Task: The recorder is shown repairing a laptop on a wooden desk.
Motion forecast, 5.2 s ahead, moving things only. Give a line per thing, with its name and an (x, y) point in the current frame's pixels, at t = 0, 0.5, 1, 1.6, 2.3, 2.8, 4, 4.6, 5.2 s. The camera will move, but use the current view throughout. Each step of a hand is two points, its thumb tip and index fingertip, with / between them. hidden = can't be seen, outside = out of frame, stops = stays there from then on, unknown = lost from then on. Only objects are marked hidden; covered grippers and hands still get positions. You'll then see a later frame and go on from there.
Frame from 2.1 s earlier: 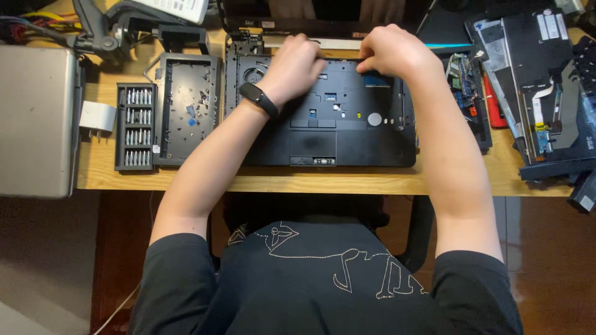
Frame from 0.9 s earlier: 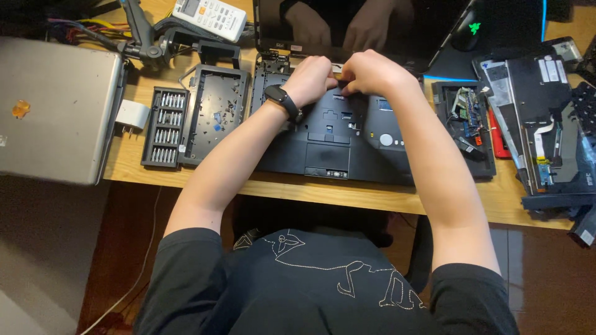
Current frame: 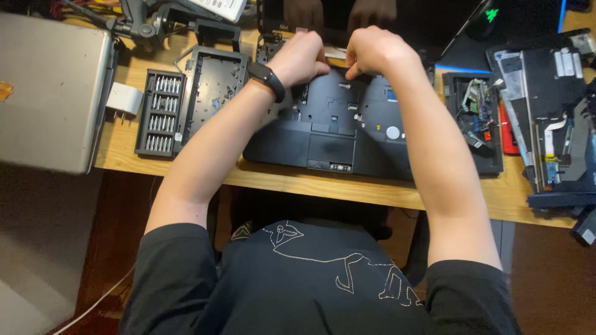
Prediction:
yellow-handled screwdriver: hidden hidden (431, 144) (431, 140) (428, 88) hidden (450, 121) (445, 143) (455, 173)
left hand: (327, 71)/(320, 64) (318, 73)/(318, 61) (356, 183)/(377, 167) (368, 179)/(380, 165) (366, 182)/(379, 168) (366, 183)/(380, 168) (359, 180)/(380, 165) (360, 182)/(382, 168) (363, 184)/(382, 170)
right hand: (353, 81)/(352, 63) (349, 78)/(351, 66) (457, 111)/(463, 111) (435, 130)/(440, 130) (436, 82)/(436, 81) unknown

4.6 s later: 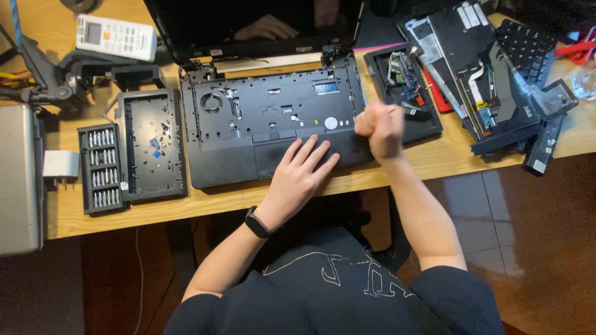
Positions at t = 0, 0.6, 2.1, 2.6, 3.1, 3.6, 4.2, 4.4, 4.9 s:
yellow-handled screwdriver: (386, 114) (401, 139) (374, 153) (360, 144) (339, 141) (282, 149) (240, 149) (227, 145) (207, 138)
left hand: (319, 172)/(335, 153) (322, 173)/(335, 155) (313, 178)/(318, 164) (281, 176)/(288, 162) (265, 175)/(266, 162) (247, 174)/(242, 162) (248, 180)/(241, 166) (248, 180)/(241, 170) (249, 182)/(243, 173)
right hand: (379, 98)/(385, 127) (391, 122)/(394, 151) (364, 138)/(374, 164) (351, 132)/(362, 159) (329, 130)/(343, 155) (275, 139)/(295, 162) (227, 135)/(251, 157) (212, 137)/(237, 156) (189, 132)/(218, 149)

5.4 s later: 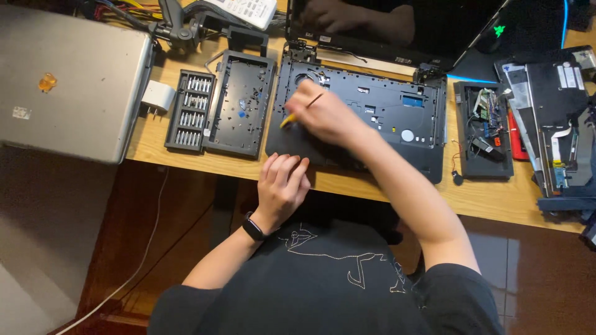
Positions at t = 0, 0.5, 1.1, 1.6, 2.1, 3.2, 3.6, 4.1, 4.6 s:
yellow-handled screwdriver: (299, 112) (291, 85) (292, 85) (293, 79) (287, 72) (321, 49) (358, 61) (428, 91) (407, 90)
left hand: (301, 174)/(305, 159) (311, 162)/(306, 142) (310, 163)/(307, 145) (310, 164)/(308, 146) (310, 164)/(308, 147) (309, 165)/(306, 147) (310, 161)/(307, 144) (340, 92)/(343, 83) (344, 84)/(341, 83)
right hand: (290, 105)/(295, 112) (283, 104)/(284, 94) (281, 103)/(282, 93) (283, 91)/(286, 85) (281, 84)/(285, 79) (311, 47)/(319, 55) (351, 62)/(354, 65) (414, 92)/(411, 85) (394, 95)/(396, 92)

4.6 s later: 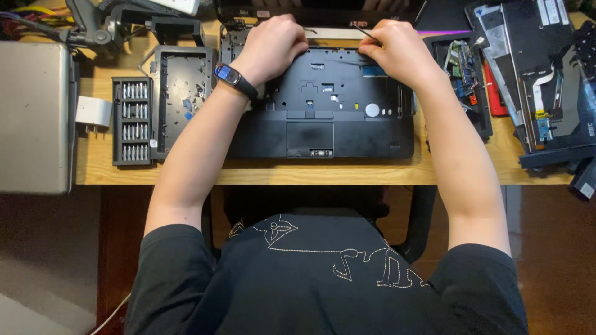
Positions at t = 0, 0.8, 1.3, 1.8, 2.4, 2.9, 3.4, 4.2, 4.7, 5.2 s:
yellow-handled screwdriver: (377, 40) (347, 27) (354, 33) (361, 39) (372, 41) (371, 45) (321, 69) (305, 61) (292, 61) (289, 62)
left hand: (304, 47)/(301, 46) (315, 57)/(313, 47) (311, 58)/(313, 53) (306, 61)/(326, 57) (323, 69)/(325, 64) (312, 71)/(323, 61) (283, 79)/(289, 66) (279, 81)/(290, 61) (273, 88)/(279, 63) (271, 47)/(268, 44)
right hand: (363, 49)/(366, 44) (357, 11)/(350, 23) unknown

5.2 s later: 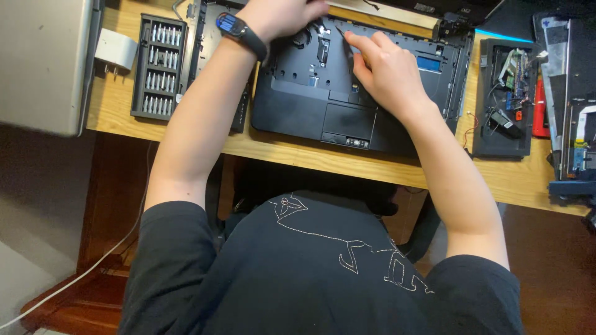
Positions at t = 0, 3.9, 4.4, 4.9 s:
yellow-handled screwdriver: (347, 39) hidden (414, 40) hidden
left hand: (326, 14)/(322, 9) (386, 90)/(381, 48) (382, 86)/(381, 57) (378, 78)/(389, 46)

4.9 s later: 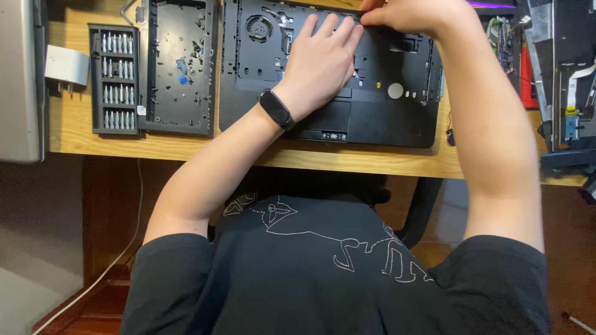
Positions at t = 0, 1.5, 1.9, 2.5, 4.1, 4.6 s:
yellow-handled screwdriver: hidden hidden (459, 31) (453, 45) (470, 95) (470, 95)
left hand: (350, 60)/(356, 24) (353, 30)/(348, 9) (343, 35)/(327, 16) (358, 141)/(380, 119) (361, 159)/(362, 112) (349, 150)/(358, 110)
right hand: (364, 19)/(361, 10) (368, 17)/(375, 4) (439, 42)/(452, 38) (449, 60)/(452, 40) unknown

